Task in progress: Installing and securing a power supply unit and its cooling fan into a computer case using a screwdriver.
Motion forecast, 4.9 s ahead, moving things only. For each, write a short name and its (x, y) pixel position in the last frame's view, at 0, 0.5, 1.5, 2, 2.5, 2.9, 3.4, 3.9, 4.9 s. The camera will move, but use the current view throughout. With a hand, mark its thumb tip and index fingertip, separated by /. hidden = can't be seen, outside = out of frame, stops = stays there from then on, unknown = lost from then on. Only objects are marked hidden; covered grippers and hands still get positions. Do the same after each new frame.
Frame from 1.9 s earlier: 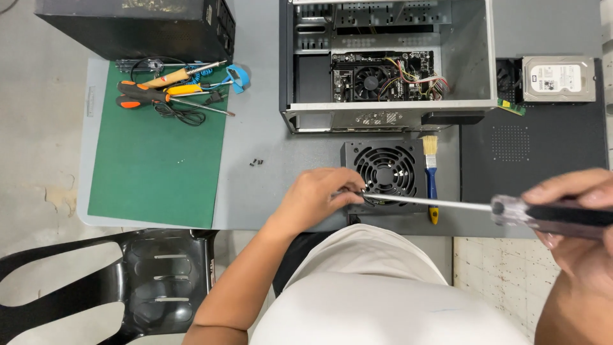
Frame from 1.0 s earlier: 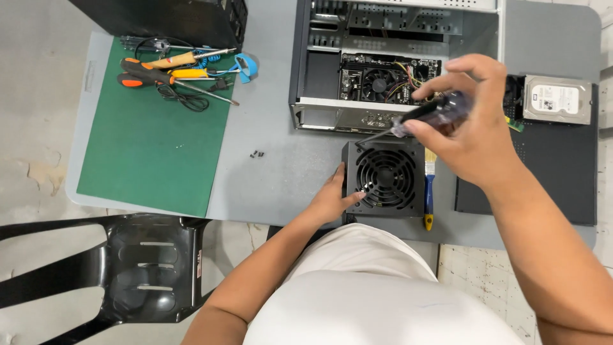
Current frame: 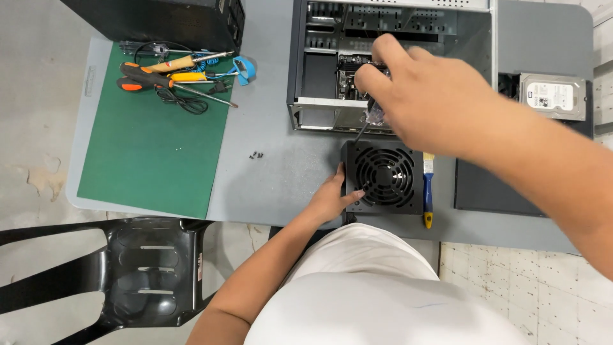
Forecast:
long screwdriver with clear and black handle: (374, 115) (379, 117) (386, 123) (387, 129) (383, 127) (379, 130) (395, 127) (389, 128) (175, 157)
left hand: (363, 191)/(340, 163) (363, 192)/(340, 163) (355, 186)/(341, 166) (347, 184)/(341, 169) (348, 184)/(340, 170) (348, 185)/(340, 171) (348, 184)/(341, 170) (350, 184)/(341, 170) (190, 164)/(183, 156)
right hand: (395, 107)/(377, 82) (394, 129)/(382, 84) (411, 130)/(388, 103) (378, 101)/(422, 88) (405, 130)/(389, 112) (385, 139)/(412, 123) (408, 150)/(399, 110) (382, 135)/(439, 127) (457, 181)/(454, 177)

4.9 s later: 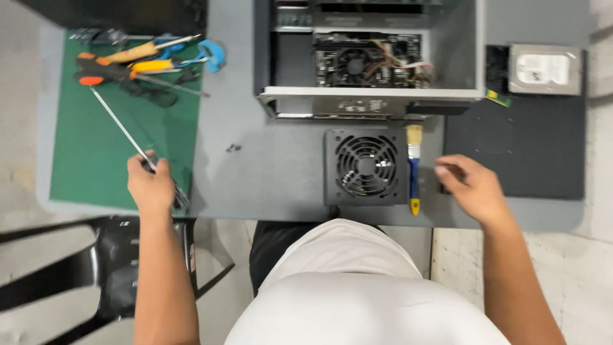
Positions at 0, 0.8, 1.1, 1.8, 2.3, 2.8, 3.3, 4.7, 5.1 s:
long screwdriver with clear and black handle: (144, 156) (163, 152) stops
screwdriver with thick black and orange handle: (134, 76) (134, 76) (134, 64) (327, 141) (434, 197) (411, 183) (451, 190) (414, 173) (410, 181)
left hand: (160, 163)/(152, 155) (144, 85)/(146, 71) (137, 70)/(139, 62) (319, 136)/(333, 131) (320, 209)/(310, 177) (331, 217)/(322, 186) (330, 214)/(322, 182) (328, 192)/(322, 166) (328, 192)/(322, 166)
right hand: (439, 170)/(437, 164) (423, 206)/(423, 198) (421, 219)/(421, 215) (366, 192)/(393, 153) (469, 209)/(502, 190) (435, 188)/(458, 167) (500, 197)/(521, 181) (413, 198)/(431, 179) (404, 205)/(427, 195)

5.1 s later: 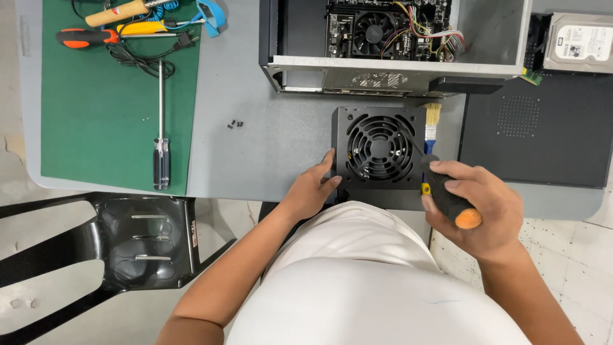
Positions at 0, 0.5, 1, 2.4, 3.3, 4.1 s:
screwdriver with thick black and orange handle: (437, 174) (514, 193) (554, 176) (509, 179) (448, 164) (444, 140)
right hand: (424, 197)/(453, 190) (546, 220)/(593, 218) (586, 204)/outside outside/(574, 178) (472, 180)/(509, 149) (477, 124)/(529, 121)

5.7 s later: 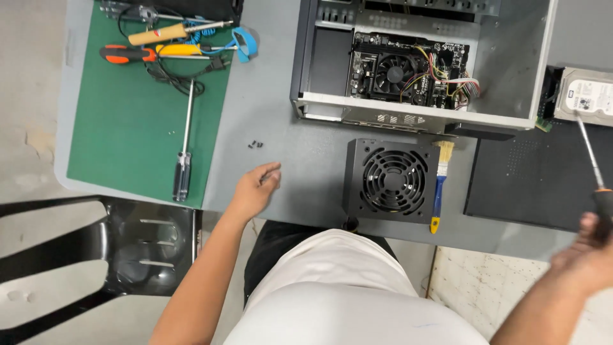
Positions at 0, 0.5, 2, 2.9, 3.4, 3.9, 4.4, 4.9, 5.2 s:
long screwdriver with clear and black handle: (186, 143) (186, 143) (186, 143) (276, 160) (430, 236) (434, 257) (456, 162) (426, 146) (389, 133)
screwdriver with thick black and orange handle: (601, 192) (500, 188) (475, 194) (475, 194) (475, 194) (475, 194) hidden hidden hidden
small black screw: hidden hidden hidden hidden (266, 198) (297, 199) (346, 154) (343, 151) hidden
left hand: (277, 174)/(280, 166) (229, 159)/(229, 152) (228, 159)/(227, 159) (204, 237)/(200, 236) (279, 205)/(261, 184) (303, 197)/(312, 171) (340, 186)/(327, 138) (345, 189)/(335, 155) (350, 192)/(340, 160)
right hand: outside (496, 217)/(513, 208) (316, 219)/(310, 212) (245, 213)/(228, 191) (507, 279)/(473, 223) (492, 295)/(522, 269) (463, 158)/(500, 148) (410, 144)/(438, 128) (388, 140)/(384, 118)

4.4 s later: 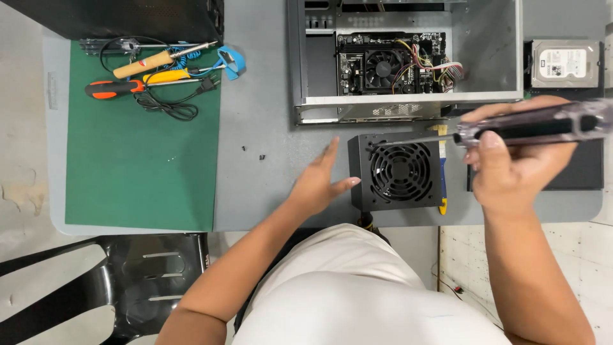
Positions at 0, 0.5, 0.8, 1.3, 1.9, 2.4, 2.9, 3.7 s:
long screwdriver with clear and black handle: (479, 133) (438, 124) (402, 118) hidden hidden hidden (407, 129) (400, 129)
left hand: (357, 180)/(335, 136) (362, 182)/(342, 153) (366, 185)/(348, 157) (366, 185)/(351, 156) (367, 185)/(351, 157) (368, 184)/(350, 158) (380, 166)/(379, 137) (376, 163)/(372, 137)
right hand: (490, 128)/(521, 112) (433, 124)/(455, 106) (412, 124)/(406, 103) (425, 124)/(399, 99) (435, 132)/(395, 120) (369, 124)/(408, 110) (416, 127)/(449, 133) (461, 134)/(445, 144)

